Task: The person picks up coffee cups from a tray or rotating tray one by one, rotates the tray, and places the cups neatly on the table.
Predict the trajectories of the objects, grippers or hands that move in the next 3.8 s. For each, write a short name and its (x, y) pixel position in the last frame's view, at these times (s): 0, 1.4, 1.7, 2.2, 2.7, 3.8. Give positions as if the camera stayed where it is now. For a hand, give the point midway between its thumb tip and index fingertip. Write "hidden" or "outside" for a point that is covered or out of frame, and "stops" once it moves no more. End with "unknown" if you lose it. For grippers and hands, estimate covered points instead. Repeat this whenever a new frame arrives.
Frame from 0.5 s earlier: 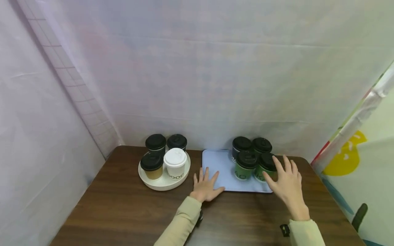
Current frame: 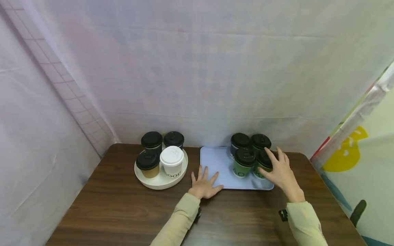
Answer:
green coffee cup with black lid: (263, 164) (269, 164) (280, 168) (298, 177) (304, 183) (302, 185)
right hand: (260, 158) (264, 159) (276, 162) (293, 171) (299, 176) (293, 168)

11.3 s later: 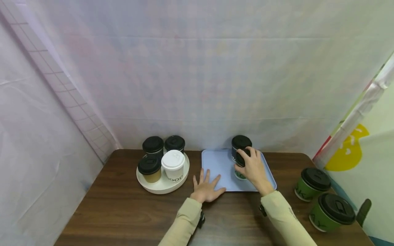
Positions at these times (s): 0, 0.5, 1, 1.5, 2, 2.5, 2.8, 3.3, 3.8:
green coffee cup with black lid: (243, 164) (250, 166) (266, 172) (280, 180) (285, 186) stops
right hand: (234, 157) (243, 159) (258, 164) (271, 172) (276, 176) stops

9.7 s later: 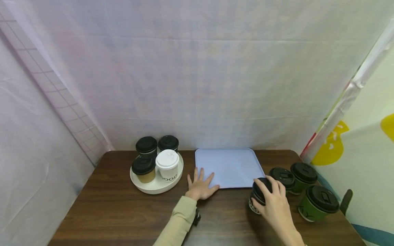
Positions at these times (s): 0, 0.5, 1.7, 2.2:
dark gray coffee cup with black lid: (260, 195) (276, 203) (289, 210) (289, 210)
right hand: (251, 189) (267, 196) (280, 200) (275, 197)

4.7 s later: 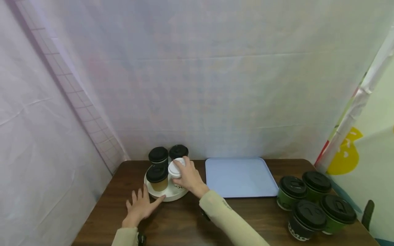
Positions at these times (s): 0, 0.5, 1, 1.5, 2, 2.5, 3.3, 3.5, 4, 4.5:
white coffee cup with white lid: (177, 172) (181, 168) (201, 169) (229, 182) (255, 192) (260, 194) (263, 194) stops
right hand: (172, 170) (176, 166) (195, 166) (222, 178) (248, 186) (254, 189) (228, 181) (195, 182) (173, 175) (161, 176)

